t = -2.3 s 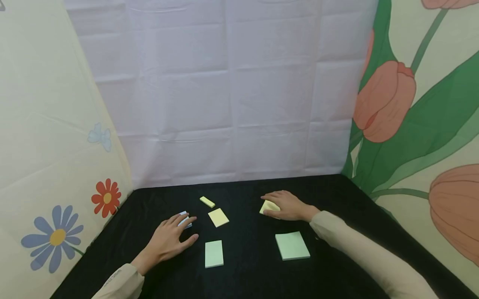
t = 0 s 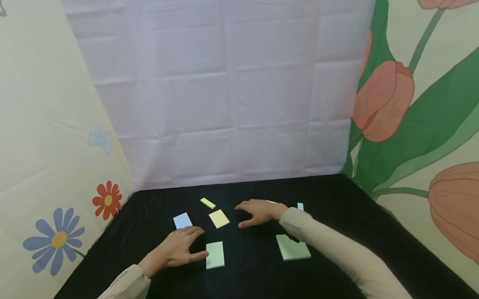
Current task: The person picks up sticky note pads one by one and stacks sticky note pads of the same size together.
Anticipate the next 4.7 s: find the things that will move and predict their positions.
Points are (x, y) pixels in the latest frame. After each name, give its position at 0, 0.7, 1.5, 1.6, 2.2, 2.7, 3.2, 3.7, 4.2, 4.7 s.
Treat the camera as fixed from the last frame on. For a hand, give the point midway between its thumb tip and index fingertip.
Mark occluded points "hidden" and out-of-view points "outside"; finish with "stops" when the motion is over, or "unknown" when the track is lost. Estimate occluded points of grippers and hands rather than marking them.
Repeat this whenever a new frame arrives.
left hand: (215, 241) (218, 245) (220, 247) (221, 248) (222, 253) stops
right hand: (247, 218) (239, 223) (231, 221) stops

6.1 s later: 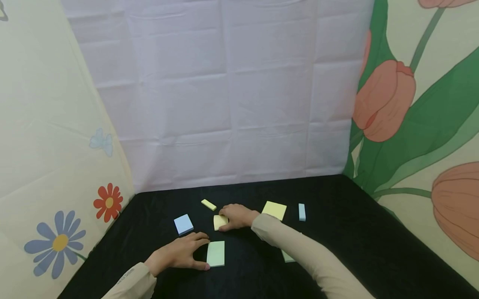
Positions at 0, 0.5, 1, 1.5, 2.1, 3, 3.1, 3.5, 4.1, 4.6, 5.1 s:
medium yellow sticky note pad: (222, 222) (223, 222) (223, 222) (223, 224) (224, 227) (221, 235) (221, 236) (221, 241) (219, 245) (217, 248) (216, 250)
right hand: (229, 224) (229, 225) (230, 225) (231, 226) (232, 229) (229, 237) (229, 238) (229, 243) (227, 247) (225, 249) (224, 251)

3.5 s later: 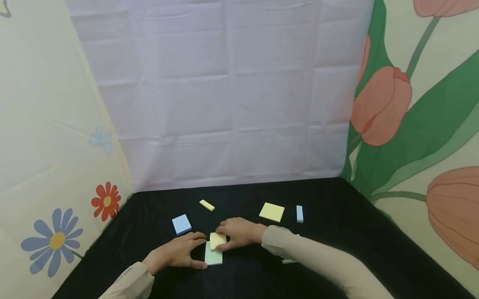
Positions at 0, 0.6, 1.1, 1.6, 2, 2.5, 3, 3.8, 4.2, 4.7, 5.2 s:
medium yellow sticky note pad: (219, 241) (217, 245) (215, 248) stops
right hand: (226, 243) (224, 247) (223, 249) (222, 251) (222, 252) (223, 254) (222, 255) (225, 254) (230, 254) stops

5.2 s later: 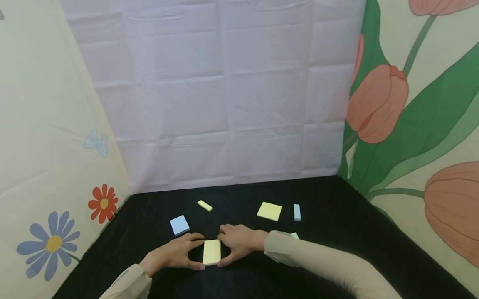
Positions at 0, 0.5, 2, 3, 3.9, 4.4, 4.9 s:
left hand: (216, 254) (216, 255) (215, 251) (209, 237) (200, 231) (197, 228) (194, 225)

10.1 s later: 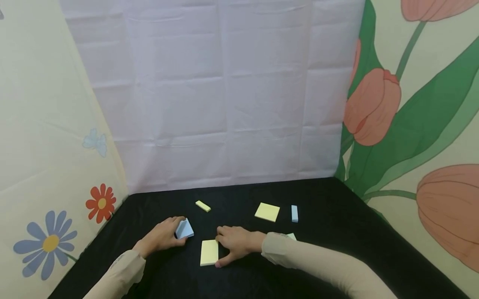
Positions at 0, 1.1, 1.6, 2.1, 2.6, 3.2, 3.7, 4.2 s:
medium blue sticky note pad: (184, 228) (192, 234) (197, 238) (201, 240) (202, 241) (205, 244) (208, 248) (208, 249)
left hand: (196, 229) (206, 235) (212, 238) (215, 242) (216, 243) (220, 246) (223, 248) (223, 249)

